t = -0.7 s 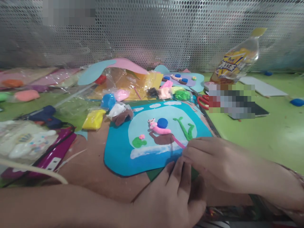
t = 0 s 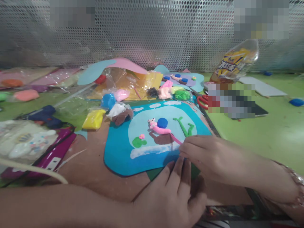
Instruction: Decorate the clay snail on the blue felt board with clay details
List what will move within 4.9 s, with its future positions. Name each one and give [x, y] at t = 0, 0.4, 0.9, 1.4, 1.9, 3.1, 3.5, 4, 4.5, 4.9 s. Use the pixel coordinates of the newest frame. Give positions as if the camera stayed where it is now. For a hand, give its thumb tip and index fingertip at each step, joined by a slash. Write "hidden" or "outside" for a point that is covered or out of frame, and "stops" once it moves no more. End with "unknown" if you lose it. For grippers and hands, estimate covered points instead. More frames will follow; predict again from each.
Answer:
pink sculpting tool: [179, 142] [179, 143] [181, 147] [181, 140] [180, 140] [183, 140] [189, 123] [195, 128] [186, 134] [184, 135]
left hand: [190, 195]/[202, 181] [190, 195]/[202, 181] [190, 197]/[204, 181] [192, 196]/[203, 181] [190, 194]/[202, 180] [191, 195]/[203, 181] [193, 197]/[203, 181] [203, 210]/[198, 173] [199, 216]/[200, 174] [199, 215]/[199, 174]
right hand: [189, 154]/[186, 160] [193, 156]/[191, 164] [192, 158]/[191, 166] [189, 152]/[191, 159] [187, 151]/[187, 157] [193, 153]/[193, 161] [209, 121]/[185, 120] [181, 132]/[179, 135] [180, 135]/[175, 138] [179, 134]/[173, 137]

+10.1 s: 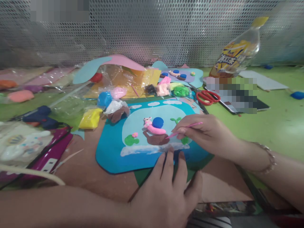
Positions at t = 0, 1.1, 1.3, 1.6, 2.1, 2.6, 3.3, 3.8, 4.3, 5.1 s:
left hand: [197, 208]/[198, 171] [199, 212]/[199, 171] [200, 214]/[198, 171] [199, 211]/[199, 171] [198, 209]/[200, 172] [196, 209]/[200, 172] [197, 210]/[201, 173] [198, 206]/[200, 171] [198, 213]/[200, 171] [200, 211]/[199, 170]
right hand: [179, 130]/[175, 135] [179, 130]/[178, 138] [180, 130]/[178, 137] [179, 131]/[177, 139] [180, 133]/[177, 139] [181, 132]/[179, 139] [179, 132]/[177, 139] [179, 133]/[177, 139] [179, 133]/[176, 139] [183, 134]/[180, 141]

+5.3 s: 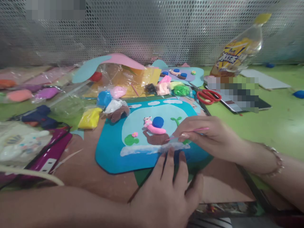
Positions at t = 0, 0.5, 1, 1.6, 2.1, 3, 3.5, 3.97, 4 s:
left hand: [201, 212]/[200, 171] [195, 212]/[201, 173] [194, 212]/[201, 174] [197, 209]/[200, 173] [195, 205]/[200, 172] [196, 209]/[200, 172] stops
right hand: [182, 135]/[179, 141] [181, 136]/[176, 142] [179, 136]/[174, 142] [180, 136]/[175, 142] [178, 135]/[173, 140] [178, 136]/[173, 141] [180, 134]/[176, 140] [178, 134]/[173, 138] [178, 134]/[173, 138]

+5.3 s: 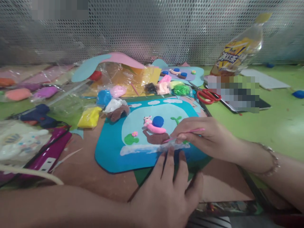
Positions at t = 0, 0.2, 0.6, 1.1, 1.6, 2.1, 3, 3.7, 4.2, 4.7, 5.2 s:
left hand: [196, 208]/[200, 172] [195, 212]/[201, 173] [195, 204]/[200, 172] [196, 200]/[200, 171] [196, 196]/[199, 172] [198, 209]/[200, 172] [196, 209]/[200, 172] [198, 205]/[200, 172] [200, 207]/[200, 170] [197, 205]/[201, 170] [197, 202]/[200, 171]

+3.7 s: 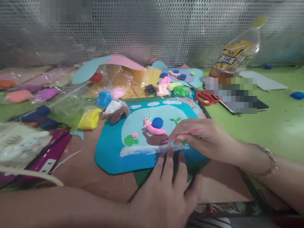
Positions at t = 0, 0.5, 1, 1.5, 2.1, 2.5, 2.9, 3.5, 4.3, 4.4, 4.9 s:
left hand: [197, 206]/[199, 173] [199, 208]/[199, 171] [197, 206]/[200, 171] [197, 203]/[199, 172] [198, 208]/[199, 173] [198, 209]/[198, 173] [197, 201]/[199, 172] [197, 211]/[199, 173] [196, 213]/[199, 173] [196, 214]/[199, 173] [195, 209]/[199, 173]

